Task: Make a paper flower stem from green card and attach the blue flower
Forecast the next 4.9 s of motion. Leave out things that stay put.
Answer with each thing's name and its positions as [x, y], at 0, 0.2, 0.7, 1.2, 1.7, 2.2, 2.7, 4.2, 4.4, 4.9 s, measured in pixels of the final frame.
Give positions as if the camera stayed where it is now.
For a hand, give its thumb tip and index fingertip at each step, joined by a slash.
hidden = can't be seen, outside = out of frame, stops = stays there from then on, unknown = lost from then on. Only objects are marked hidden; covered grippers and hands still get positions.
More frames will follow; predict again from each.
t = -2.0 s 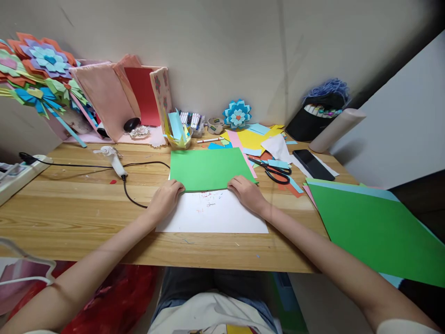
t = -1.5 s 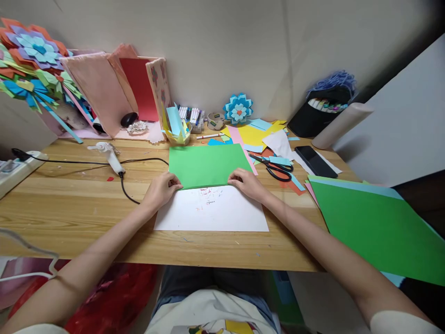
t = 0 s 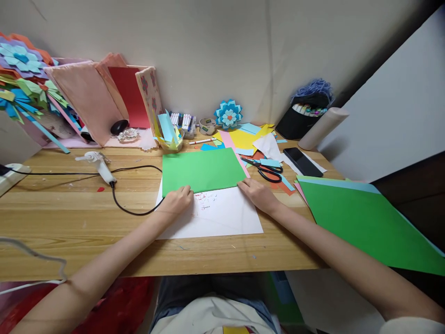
left hand: [185, 196]/[187, 200] [185, 197]/[187, 200] [188, 192]/[190, 194] [189, 186]/[187, 189] [189, 186]/[185, 188] [188, 186]/[184, 188] [187, 186]/[189, 189] [184, 193]/[188, 196] [187, 188]/[189, 191] [185, 191]/[189, 191]

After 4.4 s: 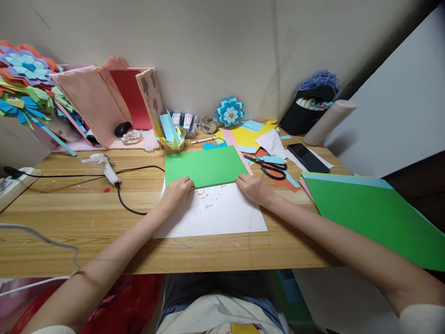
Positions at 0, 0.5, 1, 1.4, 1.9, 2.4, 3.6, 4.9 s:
left hand: [189, 187]/[192, 190] [188, 190]/[192, 190] [187, 187]/[192, 189] [186, 185]/[191, 187] [186, 190]/[192, 194] [187, 193]/[188, 194] [186, 197]/[187, 198] [180, 202]/[183, 202]
right hand: [243, 183]/[240, 186] [241, 183]/[238, 186] [241, 180]/[237, 184] [237, 177]/[234, 180] [236, 187]/[235, 189] [235, 188]/[235, 188] [231, 188]/[232, 195] [230, 185]/[225, 188]

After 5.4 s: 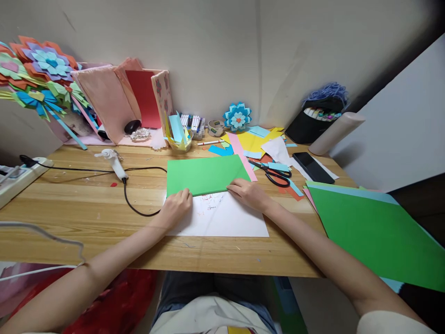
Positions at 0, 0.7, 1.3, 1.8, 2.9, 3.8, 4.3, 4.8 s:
left hand: [184, 199]/[186, 203] [183, 199]/[185, 201] [187, 198]/[187, 201] [186, 199]/[190, 200] [182, 196]/[188, 194] [193, 195]/[191, 196] [202, 194]/[196, 193] [207, 198]/[197, 194]

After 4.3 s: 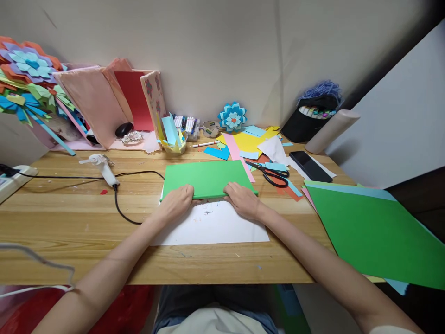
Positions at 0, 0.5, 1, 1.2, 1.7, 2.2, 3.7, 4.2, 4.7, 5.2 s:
left hand: [198, 199]/[191, 198] [203, 203]/[193, 199] [202, 199]/[199, 201] [200, 199]/[198, 200] [199, 199]/[197, 203] [198, 198]/[198, 200] [191, 205]/[199, 196] stops

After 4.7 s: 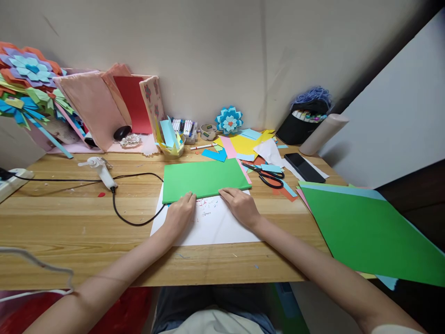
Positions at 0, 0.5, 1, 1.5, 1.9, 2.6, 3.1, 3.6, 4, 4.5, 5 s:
left hand: [188, 205]/[195, 197] [189, 204]/[192, 204] [190, 205]/[198, 197] [185, 206]/[195, 195] [189, 198]/[189, 200] [190, 198]/[187, 201] [190, 199]/[189, 200] [189, 197]/[188, 200] [190, 195]/[188, 197] [189, 194]/[185, 195] [187, 197]/[187, 201]

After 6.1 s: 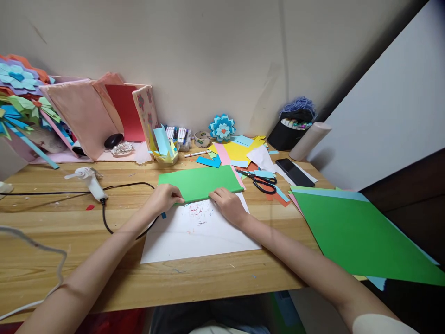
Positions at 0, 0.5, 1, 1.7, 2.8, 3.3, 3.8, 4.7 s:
left hand: [183, 200]/[182, 202] [182, 199]/[179, 202] [183, 202]/[179, 205] [182, 199]/[179, 201] [178, 197]/[178, 199] [177, 201]/[182, 200] [191, 206]/[183, 194] [194, 205]/[184, 188]
right hand: [215, 198]/[211, 199] [215, 200]/[212, 199] [215, 198]/[213, 201] [214, 197]/[211, 197] [214, 195]/[212, 197] [215, 195]/[211, 197] [212, 194]/[206, 191] [199, 203]/[202, 184]

